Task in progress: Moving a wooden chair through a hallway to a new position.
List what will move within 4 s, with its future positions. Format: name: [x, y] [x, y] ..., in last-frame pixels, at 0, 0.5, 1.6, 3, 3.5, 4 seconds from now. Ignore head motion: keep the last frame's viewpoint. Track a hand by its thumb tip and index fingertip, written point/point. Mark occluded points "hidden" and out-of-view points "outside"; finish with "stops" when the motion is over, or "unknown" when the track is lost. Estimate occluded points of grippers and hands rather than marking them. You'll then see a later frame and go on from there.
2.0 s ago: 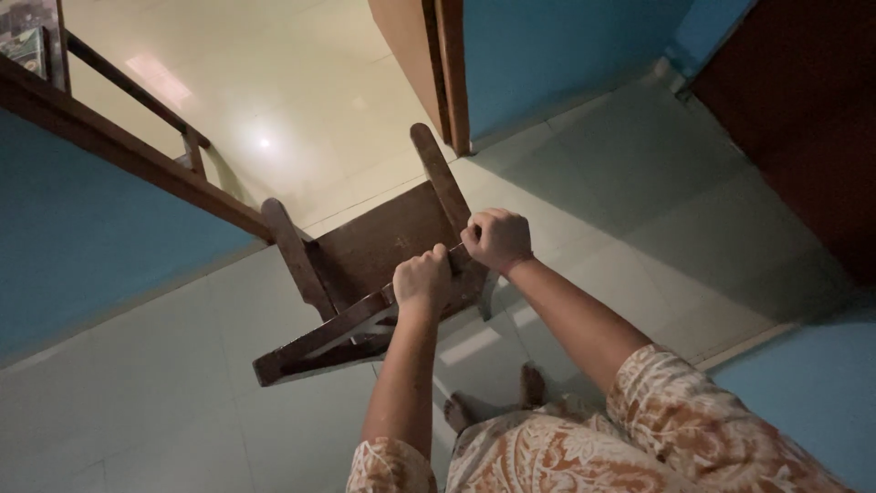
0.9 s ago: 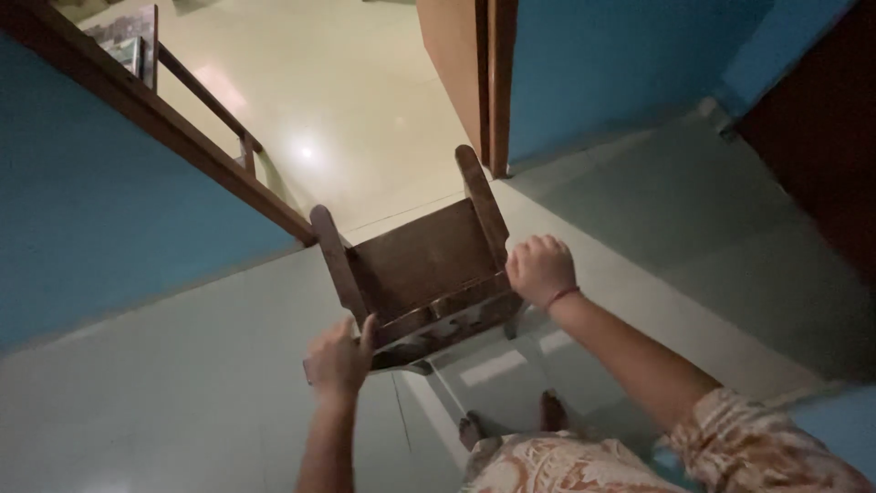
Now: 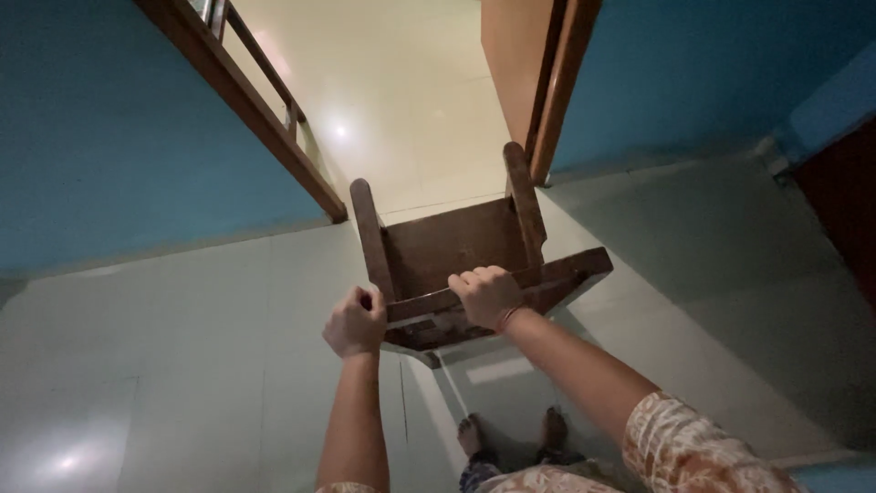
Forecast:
left hand: [372, 289]/[369, 302] [371, 290]/[370, 304] [509, 293]/[479, 293] [536, 274]/[533, 281] [557, 276]/[538, 284] [548, 272]/[536, 274]
right hand: [464, 287]/[463, 288] [463, 283]/[462, 288] [577, 264]/[596, 265] [607, 241]/[596, 253] [610, 237]/[596, 248] [600, 228]/[596, 241]

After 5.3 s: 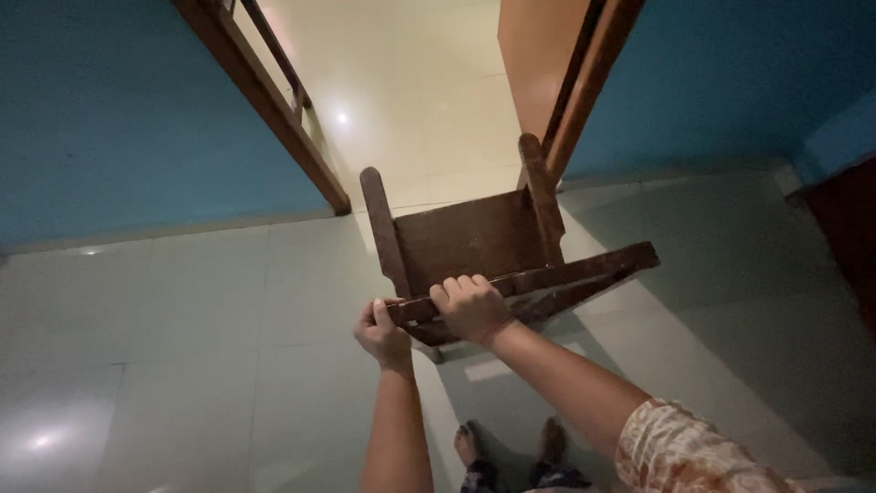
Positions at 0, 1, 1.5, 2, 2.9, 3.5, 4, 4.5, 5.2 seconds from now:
dark wooden armchair: [472, 260] [483, 269] [470, 266] [468, 280] [493, 262] [498, 263] [501, 296] [495, 282] [467, 261]
left hand: [376, 301]/[399, 304] [374, 293]/[390, 297] [376, 289]/[378, 275] [531, 305]/[505, 298] [517, 282]/[509, 287] [531, 275]/[522, 280] [567, 323]/[553, 307] [443, 312]/[435, 320] [416, 296]/[421, 300]
right hand: [439, 295]/[447, 297] [435, 295]/[434, 286] [535, 290]/[555, 258] [578, 268]/[581, 273] [594, 236]/[588, 250] [603, 236]/[595, 248] [646, 277]/[634, 282] [474, 330]/[475, 302] [437, 296]/[461, 297]

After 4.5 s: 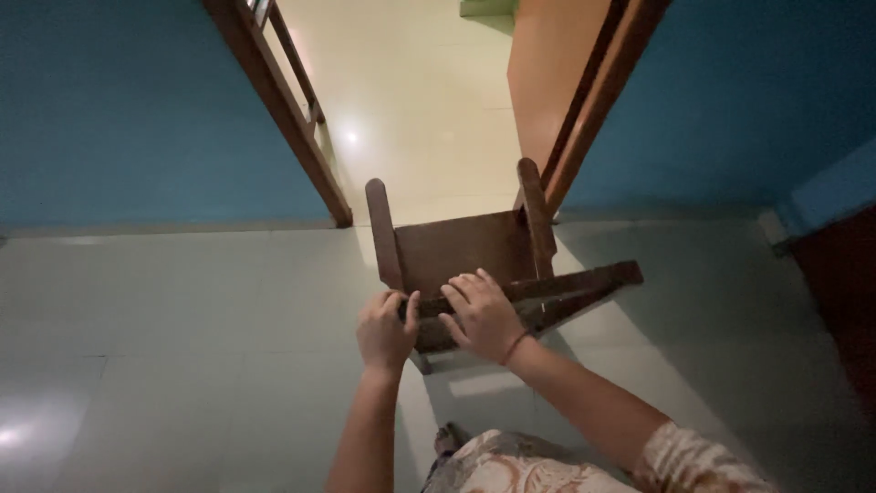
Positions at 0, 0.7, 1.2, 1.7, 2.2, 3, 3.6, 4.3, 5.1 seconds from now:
dark wooden armchair: [468, 270] [443, 247] [432, 234] [435, 230] [433, 218] [475, 214] [480, 218] [483, 221] [470, 236]
left hand: [414, 295]/[406, 302] [389, 276]/[394, 282] [357, 255]/[361, 259] [357, 243]/[362, 255] [367, 220]/[361, 224] [516, 244]/[499, 238] [495, 255]/[493, 257] [500, 253]/[495, 254] [407, 252]/[401, 259]
right hand: [443, 315]/[447, 288] [409, 279]/[434, 282] [382, 262]/[406, 270] [377, 259]/[404, 264] [418, 224]/[430, 206] [611, 205]/[596, 221] [614, 204]/[590, 221] [618, 199]/[592, 212] [439, 278]/[455, 244]

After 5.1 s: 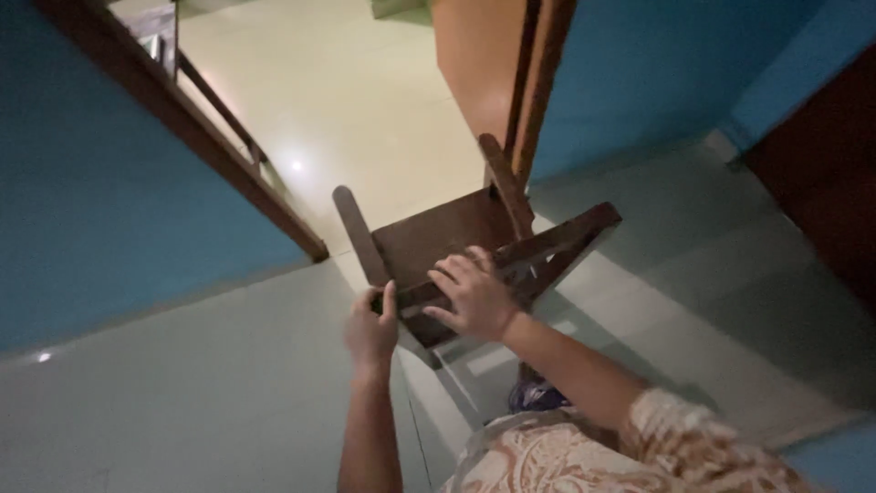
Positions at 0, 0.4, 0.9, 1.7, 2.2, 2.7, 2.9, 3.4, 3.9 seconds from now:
dark wooden armchair: [449, 256] [433, 249] [444, 243] [466, 242] [480, 258] [462, 273] [464, 268] [469, 259] [463, 255]
left hand: [390, 287]/[386, 294] [366, 281]/[383, 285] [362, 278]/[378, 281] [363, 260]/[369, 263] [413, 275]/[403, 264] [527, 272]/[512, 275] [502, 267]/[503, 276] [525, 266]/[518, 271] [508, 257]/[507, 265]
right hand: [427, 310]/[434, 270] [412, 288]/[414, 280] [394, 298]/[411, 276] [401, 287]/[408, 269] [529, 265]/[547, 252] [568, 231]/[555, 240] [575, 235]/[564, 251] [575, 224]/[563, 238] [569, 216]/[560, 233]

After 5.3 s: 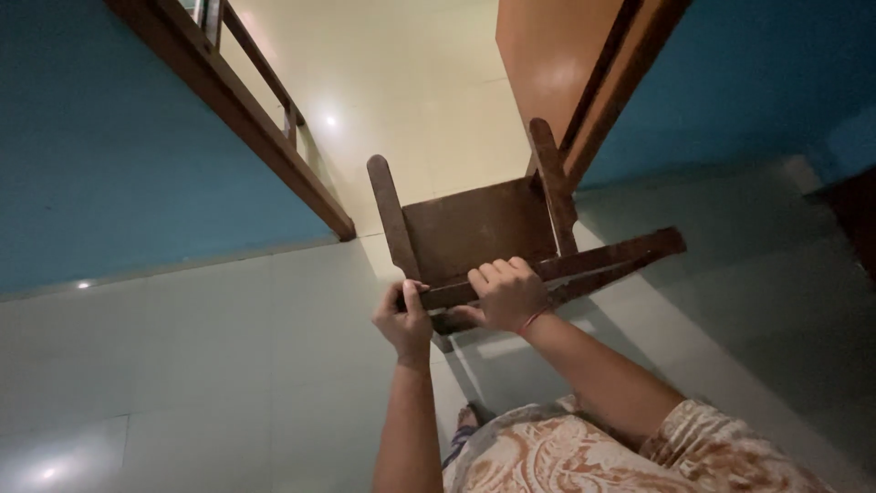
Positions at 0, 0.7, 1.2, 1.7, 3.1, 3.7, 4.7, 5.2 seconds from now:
dark wooden armchair: [486, 251] [494, 239] [503, 246] [491, 248] [493, 229] [487, 244] [495, 229] [497, 229]
left hand: [406, 281]/[418, 286] [397, 252]/[411, 261] [443, 253]/[433, 266] [566, 278]/[538, 267] [529, 230]/[528, 240] [556, 263]/[560, 226] [430, 240]/[445, 252] [436, 240]/[442, 246]
right hand: [455, 313]/[483, 287] [447, 288]/[478, 268] [484, 290]/[486, 261] [591, 239]/[588, 240] [597, 197]/[591, 206] [600, 204]/[600, 210] [484, 268]/[514, 241] [483, 265]/[515, 241]

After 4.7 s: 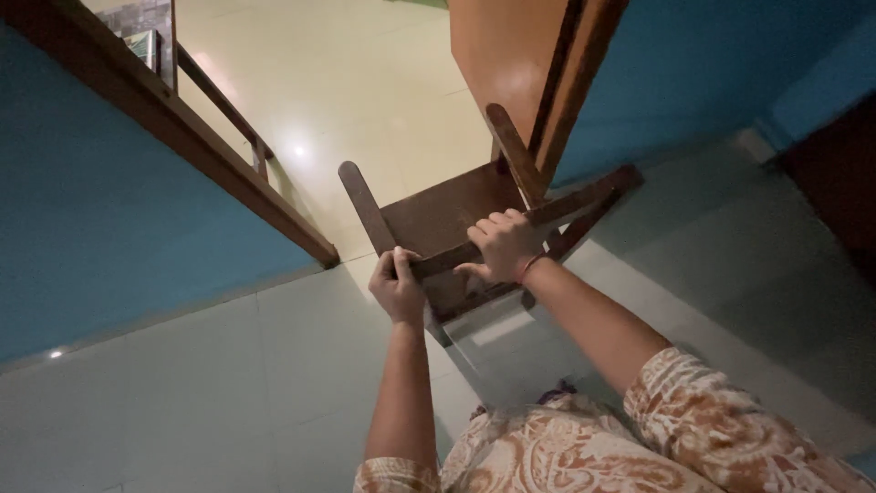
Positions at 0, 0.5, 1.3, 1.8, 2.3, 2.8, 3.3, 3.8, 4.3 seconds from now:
dark wooden armchair: [463, 230] [464, 230] [480, 235] [460, 235] [461, 230] [471, 223] [474, 224] [469, 226] [473, 249]
left hand: [396, 248]/[413, 259] [403, 247]/[410, 252] [408, 245]/[402, 247] [493, 248]/[469, 222] [503, 232]/[502, 236] [504, 235]/[503, 239] [510, 233]/[510, 240] [514, 217]/[514, 227] [490, 265]/[456, 267]
right hand: [455, 271]/[483, 241] [453, 269]/[484, 241] [455, 268]/[464, 230] [546, 207]/[547, 195] [560, 197]/[549, 212] [560, 195]/[550, 211] [568, 191]/[558, 205] [573, 178]/[563, 194] [596, 195]/[593, 192]

